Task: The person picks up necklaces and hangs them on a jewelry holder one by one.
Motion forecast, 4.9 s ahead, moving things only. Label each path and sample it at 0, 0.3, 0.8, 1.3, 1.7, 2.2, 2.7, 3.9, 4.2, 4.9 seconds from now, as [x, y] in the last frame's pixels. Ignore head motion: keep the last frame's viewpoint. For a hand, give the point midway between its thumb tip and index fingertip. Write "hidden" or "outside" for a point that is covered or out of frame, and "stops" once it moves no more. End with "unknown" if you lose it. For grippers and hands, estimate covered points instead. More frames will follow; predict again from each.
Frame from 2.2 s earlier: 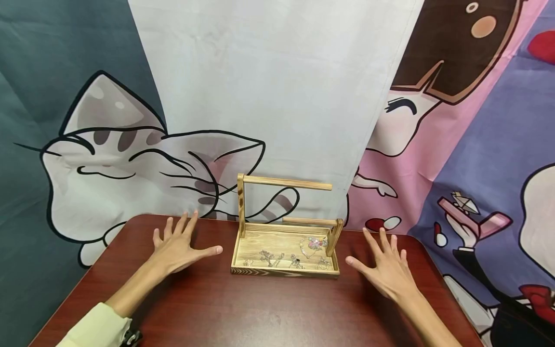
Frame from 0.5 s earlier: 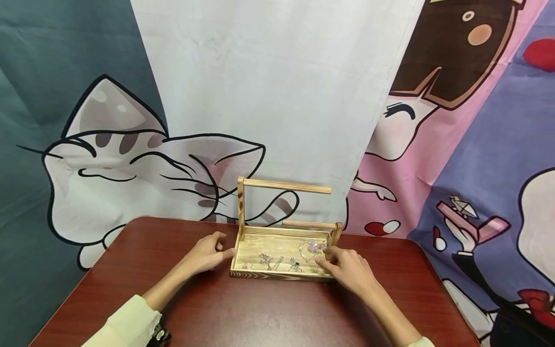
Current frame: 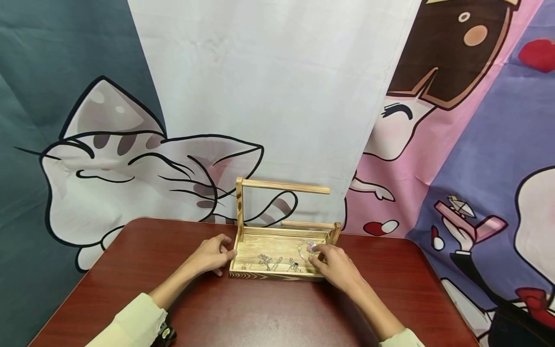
pastel beaded necklace: [308, 249] [308, 249] [308, 249] [304, 250] [301, 251] [304, 251] [308, 249] [313, 238] [318, 228] [327, 211]
right hand: [309, 256] [307, 256] [302, 254] [298, 256] [301, 254] [304, 252] [308, 241] [321, 217] [325, 208] [334, 188]

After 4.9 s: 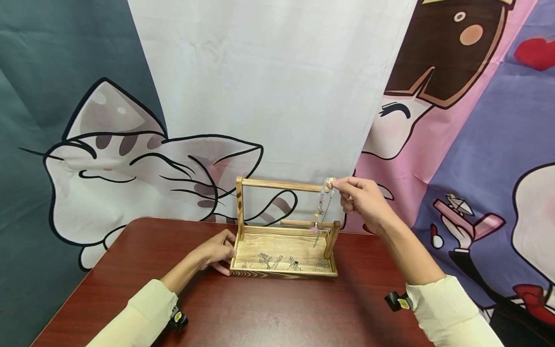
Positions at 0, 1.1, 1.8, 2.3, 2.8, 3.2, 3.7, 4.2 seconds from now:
pastel beaded necklace: [323, 208] [333, 184] [343, 175] [331, 186] [320, 191] [311, 193] [297, 194] [286, 198]
right hand: [333, 187] [343, 153] [352, 143] [341, 160] [329, 168] [320, 171] [304, 173] [289, 174]

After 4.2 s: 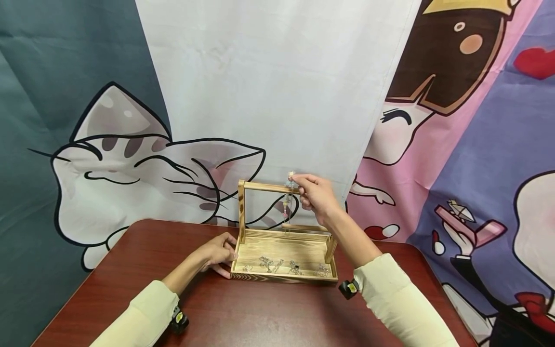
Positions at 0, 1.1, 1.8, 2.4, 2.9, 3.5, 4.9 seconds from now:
pastel beaded necklace: [287, 201] [259, 205] [251, 210] stops
right hand: [291, 178] [258, 184] [252, 191] [255, 212] [256, 227] [262, 241] [278, 272]

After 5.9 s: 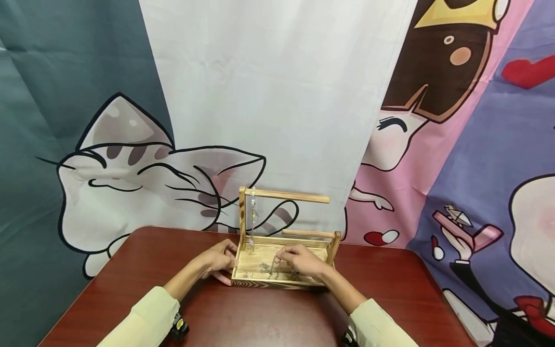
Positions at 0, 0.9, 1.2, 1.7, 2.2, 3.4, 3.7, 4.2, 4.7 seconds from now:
silver chain necklace: [271, 268] [277, 264] [280, 260] [282, 252] [288, 246] [300, 225] [308, 218] [313, 204] [333, 195]
right hand: [276, 260] [282, 248] [283, 241] [285, 229] [290, 219] [307, 189] [312, 182] [322, 168] [342, 151]

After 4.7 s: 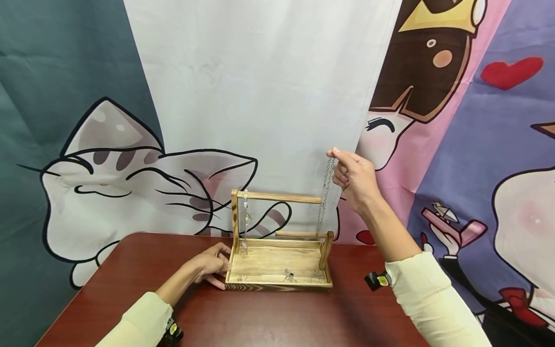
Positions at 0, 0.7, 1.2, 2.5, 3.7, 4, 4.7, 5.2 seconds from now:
silver chain necklace: [325, 195] [326, 197] [320, 201] [302, 209] [267, 224] [258, 226] stops
right hand: [332, 151] [333, 155] [325, 167] [305, 178] [263, 197] [257, 202] [262, 211] [260, 220]

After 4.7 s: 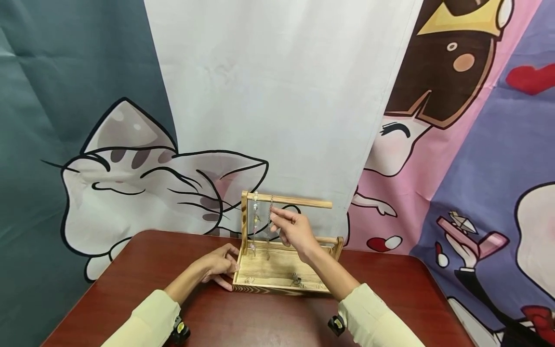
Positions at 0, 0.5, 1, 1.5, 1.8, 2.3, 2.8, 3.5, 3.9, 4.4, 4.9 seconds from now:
right hand: [271, 213] [269, 222] [268, 231] [269, 250] [274, 256] [286, 260] [293, 272] [295, 283] [297, 277] [298, 269] [298, 281]

